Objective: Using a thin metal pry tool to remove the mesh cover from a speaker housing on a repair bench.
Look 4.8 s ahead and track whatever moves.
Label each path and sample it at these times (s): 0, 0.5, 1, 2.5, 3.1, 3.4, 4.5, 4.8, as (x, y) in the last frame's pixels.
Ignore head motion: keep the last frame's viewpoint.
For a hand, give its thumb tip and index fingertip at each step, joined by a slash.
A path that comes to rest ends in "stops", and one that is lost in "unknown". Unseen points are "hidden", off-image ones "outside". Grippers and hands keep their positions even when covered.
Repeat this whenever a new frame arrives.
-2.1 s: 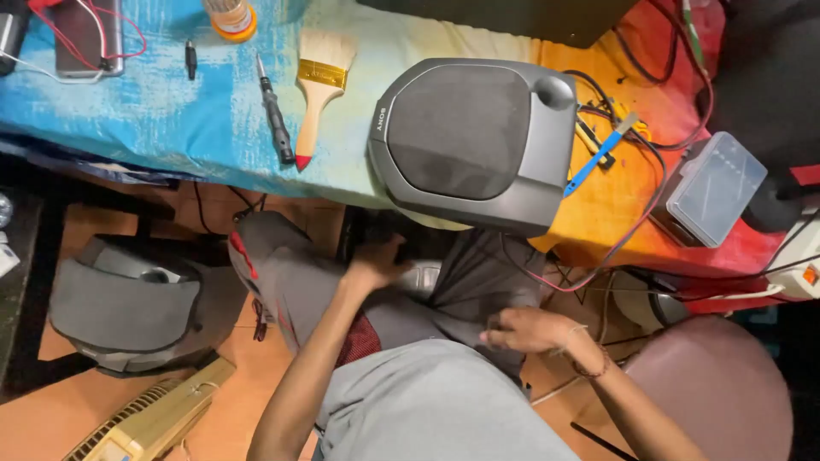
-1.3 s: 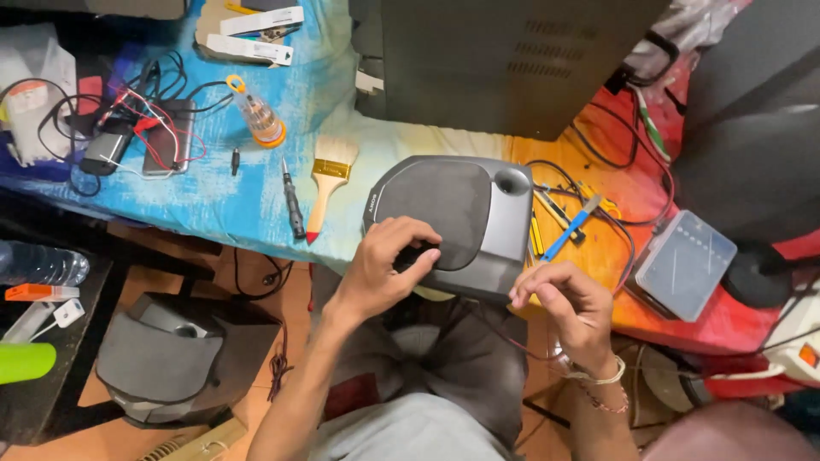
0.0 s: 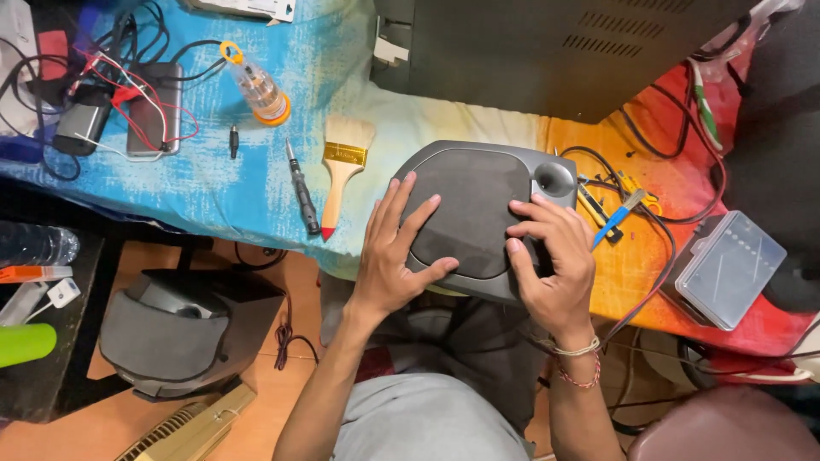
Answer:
grey Sony speaker with mesh cover: (479, 218) (486, 219) (462, 238) (458, 232) stops
metal tweezers: (561, 248) (561, 248) (561, 248) (561, 248) (559, 237) (556, 235) (499, 234) (496, 230)
left hand: (462, 260)/(439, 197) (462, 228)/(429, 166) (439, 259)/(415, 205) (324, 234)/(329, 227) (555, 270)/(563, 252) (566, 268)/(566, 241) (512, 253)/(519, 254) (503, 248)/(501, 245)
right hand: (511, 235)/(508, 233) (539, 232)/(585, 190) (509, 255)/(544, 204) (388, 252)/(385, 246) (581, 268)/(590, 262) (568, 266)/(573, 258) (519, 258)/(534, 256) (549, 267)/(554, 235)

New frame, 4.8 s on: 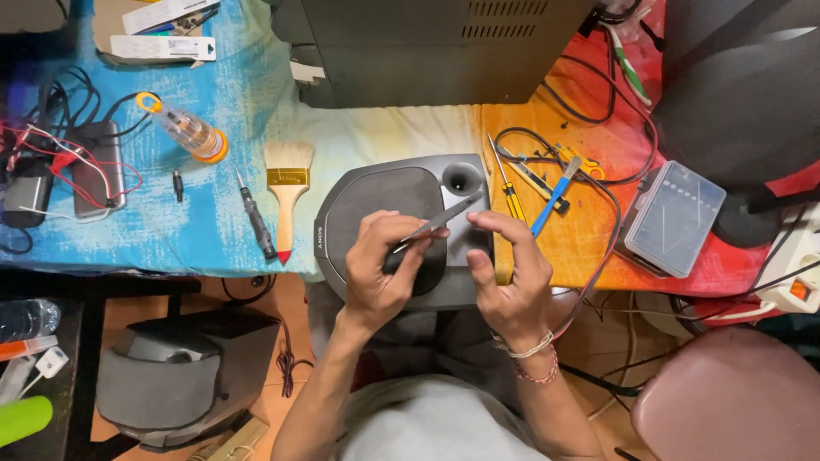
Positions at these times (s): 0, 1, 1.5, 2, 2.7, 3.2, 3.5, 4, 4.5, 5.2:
metal tweezers: (438, 222) (497, 224) (504, 210) (493, 200) (478, 199) (474, 201) (472, 194) (472, 192) (487, 225) (492, 233)
left hand: (433, 239)/(430, 236) (449, 261)/(416, 205) (450, 264)/(422, 213) (453, 283)/(426, 220) (448, 280)/(421, 220) (452, 287)/(422, 218) (450, 283)/(422, 222) (450, 277)/(425, 227) (446, 273)/(424, 235) (446, 274)/(424, 234)
right hand: (475, 249)/(479, 218) (503, 223)/(531, 183) (509, 208)/(500, 202) (491, 197)/(482, 199) (472, 196)/(463, 202) (452, 214)/(445, 215) (448, 213)/(442, 215) (447, 214)/(446, 217) (462, 228)/(463, 228) (468, 232)/(471, 237)

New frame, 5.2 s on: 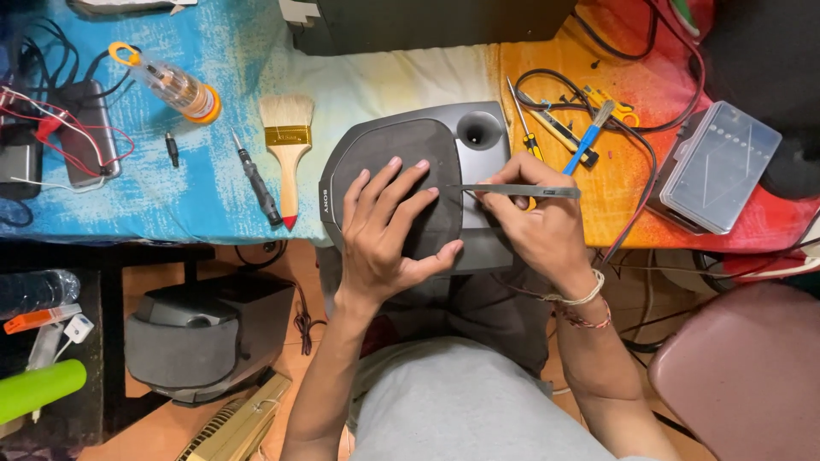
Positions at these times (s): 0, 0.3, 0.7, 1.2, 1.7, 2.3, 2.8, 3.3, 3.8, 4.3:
metal tweezers: (515, 190) (525, 189) (512, 185) (496, 189) (484, 190) (482, 177) (521, 162) (522, 178) (526, 190) (501, 177)
right hand: (487, 190)/(491, 195) (485, 188)/(488, 188) (483, 181)/(491, 190) (471, 188)/(484, 204) (465, 186)/(475, 191) (453, 184)/(464, 193) (473, 189)/(469, 187) (478, 174)/(466, 171) (495, 195)/(488, 208) (478, 190)/(475, 205)

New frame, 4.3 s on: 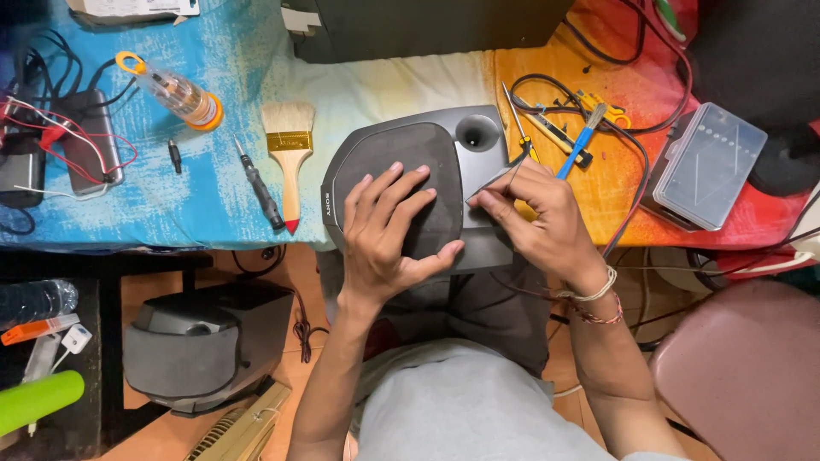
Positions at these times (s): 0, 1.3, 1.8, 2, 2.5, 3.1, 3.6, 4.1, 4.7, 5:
metal tweezers: (500, 177) (479, 184) (506, 152) (485, 175) (508, 264) (481, 266) (474, 271) (478, 279) (479, 275) (484, 275)
left hand: (463, 237)/(435, 195) (464, 239)/(435, 195) (464, 239)/(435, 195) (464, 239)/(435, 195) (463, 243)/(446, 209) (474, 265)/(481, 262) (471, 256)/(475, 259) stops
right hand: (477, 190)/(475, 205) (458, 193)/(467, 193) (475, 184)/(466, 183) (464, 195)/(459, 195) (473, 226)/(471, 210) (465, 222)/(467, 200) (472, 232)/(475, 224) stops

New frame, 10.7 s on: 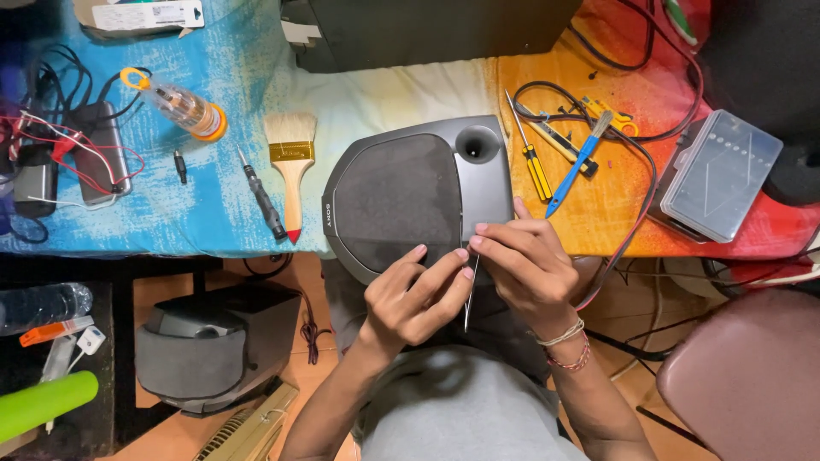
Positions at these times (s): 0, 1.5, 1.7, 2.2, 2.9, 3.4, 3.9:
metal tweezers: (471, 280) (477, 277) (477, 276) (476, 265) (478, 268) (480, 275) (491, 266)
left hand: (461, 265)/(472, 271) (465, 267)/(477, 271) (467, 268)/(477, 271) (462, 257)/(475, 259) (452, 244)/(473, 263) (459, 269)/(475, 275) (476, 250)/(426, 160)
right hand: (477, 235)/(469, 241) (476, 235)/(467, 237) (475, 236)/(467, 238) (478, 231)/(469, 230) (466, 270)/(462, 246) (476, 270)/(465, 260) (477, 267)/(475, 253)

